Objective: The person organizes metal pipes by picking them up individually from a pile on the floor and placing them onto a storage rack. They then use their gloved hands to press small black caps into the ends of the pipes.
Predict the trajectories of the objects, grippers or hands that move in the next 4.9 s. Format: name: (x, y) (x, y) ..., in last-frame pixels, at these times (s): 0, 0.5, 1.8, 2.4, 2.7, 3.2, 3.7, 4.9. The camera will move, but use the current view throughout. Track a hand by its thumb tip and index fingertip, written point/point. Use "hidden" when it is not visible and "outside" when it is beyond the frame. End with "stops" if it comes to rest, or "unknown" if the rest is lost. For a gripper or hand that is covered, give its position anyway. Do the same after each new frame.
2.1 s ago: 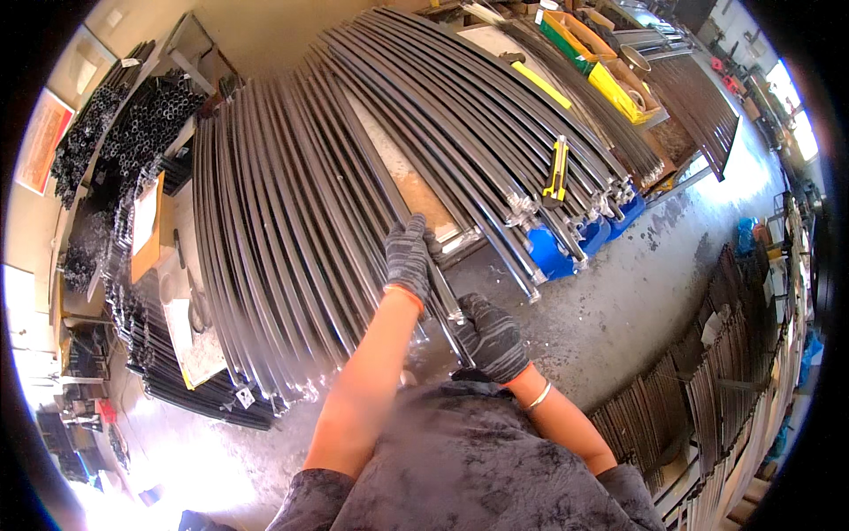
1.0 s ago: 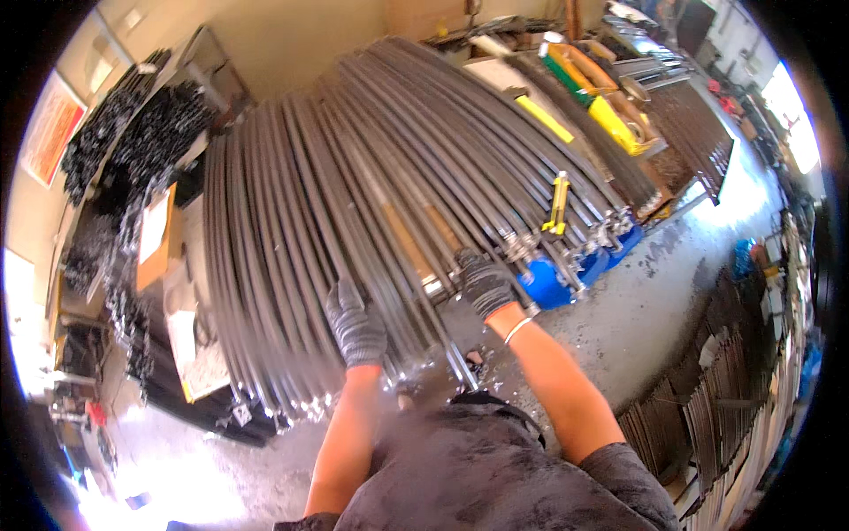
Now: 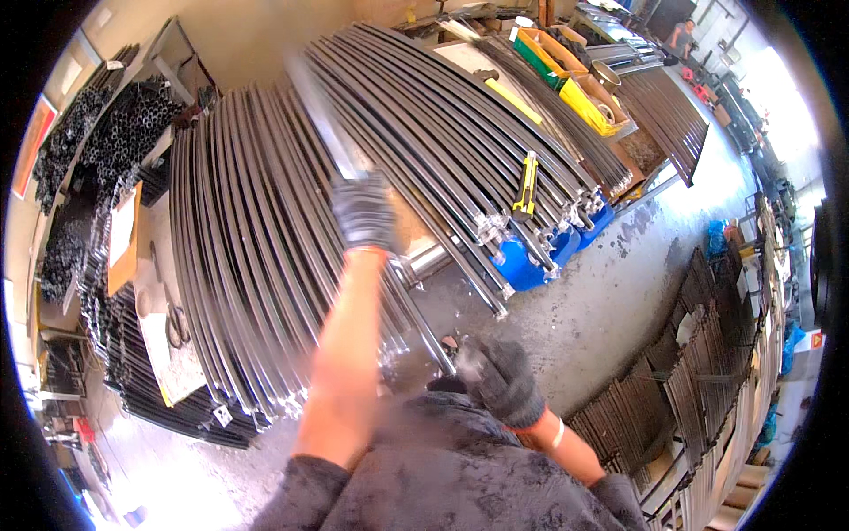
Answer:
long steel pipe: (334, 139) (266, 218) hidden hidden hidden hidden hidden hidden
long steel pipe: (405, 192) (406, 190) (240, 135) hidden hidden hidden hidden hidden
long steel pipe: hidden hidden hidden (404, 159) (397, 159) (377, 180) (369, 186) hidden
left hand: (374, 167)/(365, 177) (313, 288)/(282, 267) (316, 170)/(316, 176) (333, 278)/(316, 263) (308, 293)/(295, 273) (319, 273)/(303, 251) (387, 220)/(383, 242) (406, 236)/(399, 256)
right hand: (468, 347)/(469, 338) (510, 330)/(514, 308) (477, 367)/(469, 353) (488, 299)/(495, 288) (470, 304)/(474, 294) (439, 293)/(441, 284) (413, 320)/(409, 314) (441, 335)/(440, 321)

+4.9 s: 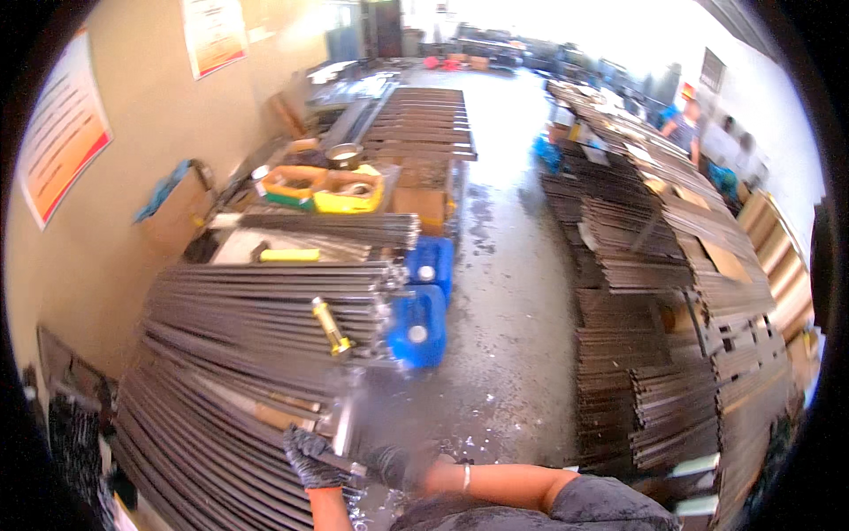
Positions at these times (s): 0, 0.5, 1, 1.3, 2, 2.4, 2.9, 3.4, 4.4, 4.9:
long steel pipe: (245, 418) (239, 409) (249, 416) (250, 419) (193, 405) (141, 435) (225, 426) hidden hidden hidden
long steel pipe: hidden hidden hidden hidden hidden hidden (255, 398) (235, 417) (168, 426) (218, 428)
left hand: (290, 430)/(297, 446) (289, 424)/(295, 440) (291, 425)/(293, 438) (297, 418)/(302, 421) (257, 418)/(267, 429) (189, 436)/(194, 444) (295, 456)/(272, 442) (270, 422)/(280, 414) (231, 443)/(229, 448) (298, 456)/(259, 453)
right hand: (368, 473)/(361, 465) (367, 463)/(360, 456) (384, 464)/(374, 454) (377, 460)/(372, 453) (363, 467)/(354, 459) (432, 459)/(420, 447) (334, 419)/(319, 414) (355, 456)/(341, 444) (401, 482)/(391, 475) (354, 415)/(340, 410)

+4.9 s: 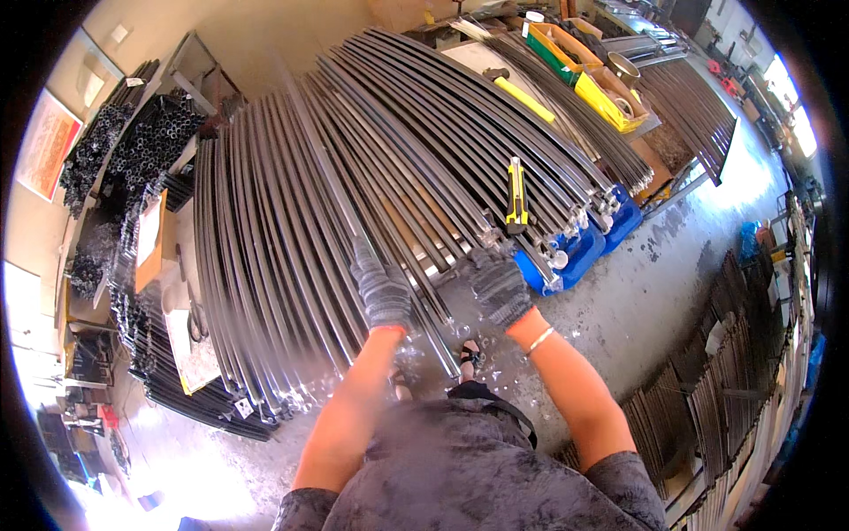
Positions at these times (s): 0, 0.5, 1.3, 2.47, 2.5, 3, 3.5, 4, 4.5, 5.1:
long steel pipe: (418, 183) (380, 196) (287, 157) hidden hidden hidden hidden hidden hidden hidden
long steel pipe: hidden hidden hidden (355, 164) (352, 160) (279, 161) (337, 199) hidden hidden hidden
long steel pipe: hidden hidden hidden hidden hidden hidden (403, 190) (357, 161) (346, 183) hidden
long steel pipe: hidden hidden hidden hidden hidden hidden hidden hidden (414, 178) (382, 182)
left hand: (388, 267)/(354, 237) (404, 228)/(418, 225) (354, 225)/(320, 213) (410, 214)/(411, 219) (410, 212)/(410, 216) (337, 222)/(321, 215) (396, 266)/(378, 241) (395, 206)/(393, 207) (403, 255)/(366, 230) (422, 211)/(421, 219)
right hand: (473, 277)/(465, 262) (451, 330)/(455, 312) (549, 327)/(542, 317) (451, 323)/(453, 302) (450, 323)/(452, 302) (520, 361)/(515, 344) (478, 276)/(476, 257) (449, 364)/(444, 341) (478, 265)/(473, 252) (461, 309)/(463, 296)

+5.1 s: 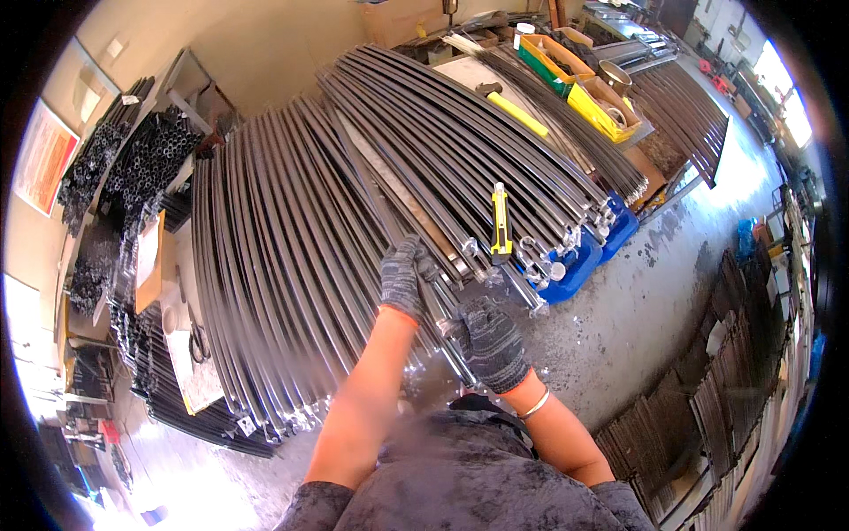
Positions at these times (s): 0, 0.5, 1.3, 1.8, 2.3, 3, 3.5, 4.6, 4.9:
long steel pipe: (375, 206) (323, 167) (354, 204) hidden hidden hidden hidden hidden hidden
long steel pipe: hidden hidden (398, 185) (356, 183) (329, 213) hidden hidden hidden hidden
long steel pipe: hidden hidden hidden hidden hidden (384, 202) (357, 176) (362, 207) hidden
left hand: (416, 233)/(415, 241) (367, 226)/(350, 221) (416, 258)/(384, 245) (403, 238)/(400, 242) (385, 275)/(350, 261) (421, 223)/(426, 235) (400, 241)/(395, 242) (425, 273)/(397, 252) (435, 214)/(442, 226)
right hand: (458, 329)/(459, 316) (440, 395)/(439, 376) (457, 263)/(455, 256) (438, 355)/(434, 339) (497, 309)/(493, 287) (459, 314)/(460, 300) (460, 388)/(451, 368) (484, 264)/(483, 254) (466, 288)/(472, 278)

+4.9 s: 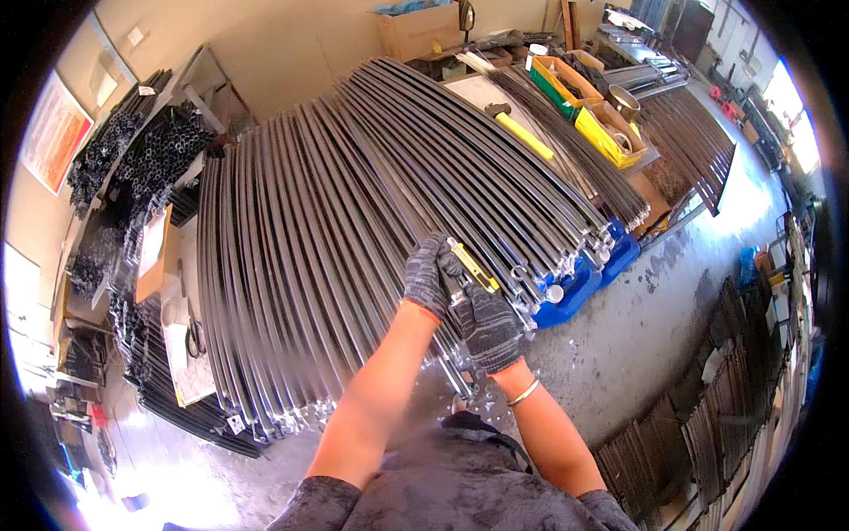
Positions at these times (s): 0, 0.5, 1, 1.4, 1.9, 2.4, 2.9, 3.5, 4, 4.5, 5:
yellow and black utility knife: (472, 267) (472, 267) (472, 267) (464, 267) (519, 211) (499, 230) stops
long steel pipe: (405, 206) (256, 174) (334, 241) hidden hidden hidden hidden hidden hidden hidden hidden
long steel pipe: hidden hidden hidden hidden hidden (442, 226) (417, 214) (359, 206) (163, 194) (298, 238) hidden
left hand: (438, 232)/(444, 244) (320, 228)/(314, 235) (387, 315)/(364, 286) (402, 315)/(380, 287) (406, 318)/(381, 289) (438, 317)/(427, 282) (459, 253)/(467, 255) (399, 256)/(416, 241) (229, 236)/(229, 222) (344, 303)/(314, 284) (378, 311)/(353, 283)
right hand: (463, 306)/(470, 297) (528, 377)/(529, 361) (506, 313)/(512, 284) (484, 270)/(483, 257) (541, 224)/(548, 209) (538, 327)/(539, 325) (497, 339)/(495, 332) (439, 383)/(437, 367) (509, 398)/(501, 389) (537, 330)/(540, 325) (530, 312)/(528, 310)

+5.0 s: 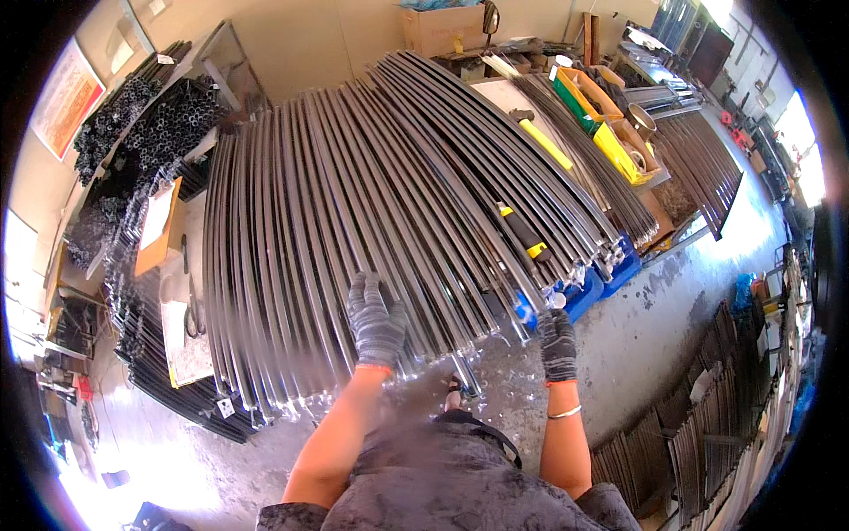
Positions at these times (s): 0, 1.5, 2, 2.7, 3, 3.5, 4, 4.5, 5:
long steel pipe: (471, 212) (253, 178) (290, 226) hidden hidden hidden hidden hidden hidden
long steel pipe: hidden hidden hidden hidden hidden hidden (436, 200) (429, 195) (347, 192)
left hand: (394, 303)/(372, 273) (319, 254)/(300, 244) (329, 318)/(299, 294) (318, 334)/(294, 313) (316, 336)/(292, 316) (323, 329)/(300, 310) (361, 314)/(340, 295) (462, 239)/(454, 231) (379, 292)/(350, 259)
right hand: (542, 316)/(540, 314) (468, 408)/(460, 391) (572, 374)/(582, 349) (539, 269)/(545, 252) (539, 262)/(545, 242) (521, 262)/(525, 238) (489, 287)/(484, 280) (480, 284)/(479, 271) (530, 340)/(526, 321)

